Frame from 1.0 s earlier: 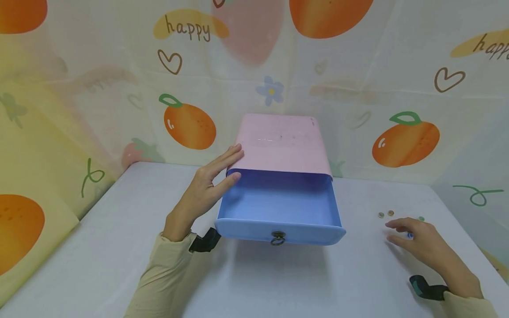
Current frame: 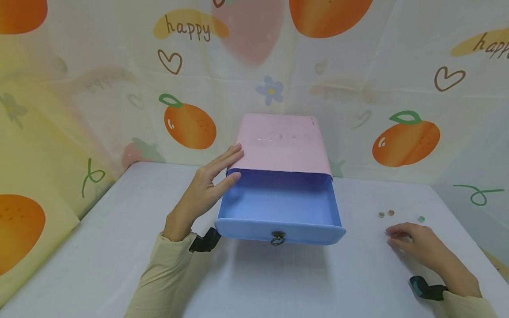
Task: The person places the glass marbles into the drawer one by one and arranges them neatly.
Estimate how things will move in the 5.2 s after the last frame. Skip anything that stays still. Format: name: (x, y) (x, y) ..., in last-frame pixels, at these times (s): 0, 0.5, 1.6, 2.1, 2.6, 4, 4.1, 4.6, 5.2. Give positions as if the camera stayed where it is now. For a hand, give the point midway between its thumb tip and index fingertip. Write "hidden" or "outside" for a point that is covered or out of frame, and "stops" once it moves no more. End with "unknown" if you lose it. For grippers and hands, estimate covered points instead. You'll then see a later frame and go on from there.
red glass marble: hidden hidden (390, 232) (386, 225) (382, 221) (370, 213) (369, 211) (366, 207) (357, 199)
right hand: (382, 237) (384, 238) (382, 234) (379, 229) (373, 224) (362, 215) (361, 214) (359, 210) (351, 204)

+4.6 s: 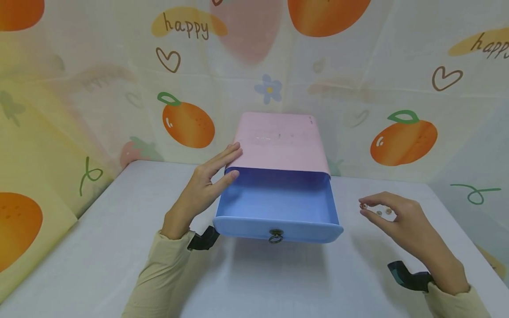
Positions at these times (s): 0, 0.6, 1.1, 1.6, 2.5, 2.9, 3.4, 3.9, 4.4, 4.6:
red glass marble: (363, 206) (355, 198) (350, 193) (342, 186) (317, 187) (308, 189) (302, 190) (296, 192) (291, 199) (285, 213)
right hand: (356, 209) (348, 203) (344, 197) (337, 191) (313, 191) (305, 195) (296, 193) (291, 196) stops

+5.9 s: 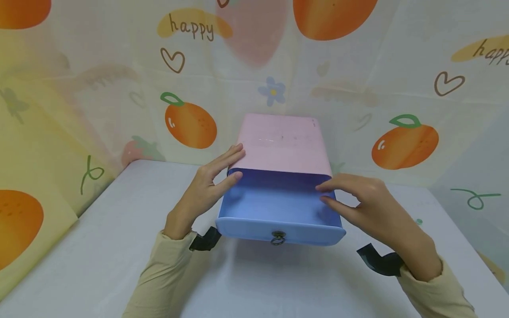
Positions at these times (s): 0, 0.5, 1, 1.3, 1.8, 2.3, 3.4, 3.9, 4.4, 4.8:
right hand: (316, 198) (333, 199) (344, 204) (349, 208) (367, 208) (374, 206) (369, 209) (368, 212) (369, 214) (371, 216)

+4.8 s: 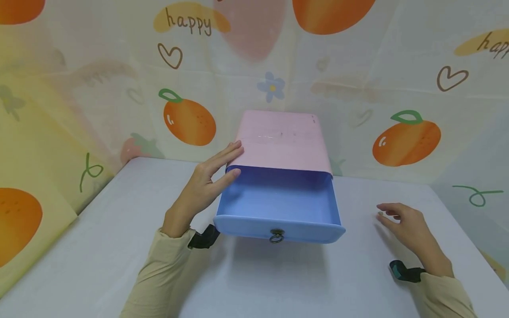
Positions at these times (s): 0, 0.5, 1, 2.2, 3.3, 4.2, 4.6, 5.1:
clear grayish glass marble: (380, 214) (380, 214) (380, 214) hidden (374, 217) (370, 210) (368, 208) (366, 207)
right hand: (371, 213) (371, 215) (371, 217) (371, 224) (366, 218) (362, 212) (359, 210) (357, 208)

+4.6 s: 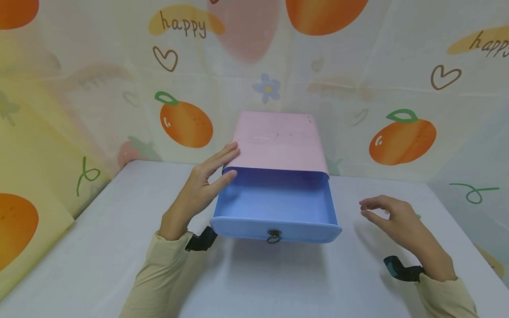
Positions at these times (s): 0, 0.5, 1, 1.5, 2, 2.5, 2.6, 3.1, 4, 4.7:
clear grayish glass marble: (363, 208) (361, 206) (359, 205) (358, 203) (357, 203) (354, 202) (354, 203) (353, 197) (336, 187) (322, 185)
right hand: (356, 209) (354, 208) (352, 208) (350, 205) (349, 204) (348, 205) (347, 205) (347, 201) (329, 192) (316, 190)

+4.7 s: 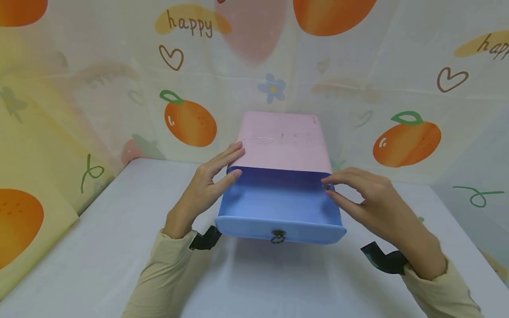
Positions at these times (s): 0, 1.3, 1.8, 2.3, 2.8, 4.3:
clear grayish glass marble: (327, 186) (302, 187) (296, 193) (295, 197) (294, 199) hidden
right hand: (321, 191) (295, 191) (291, 196) (290, 200) (292, 200) (314, 198)

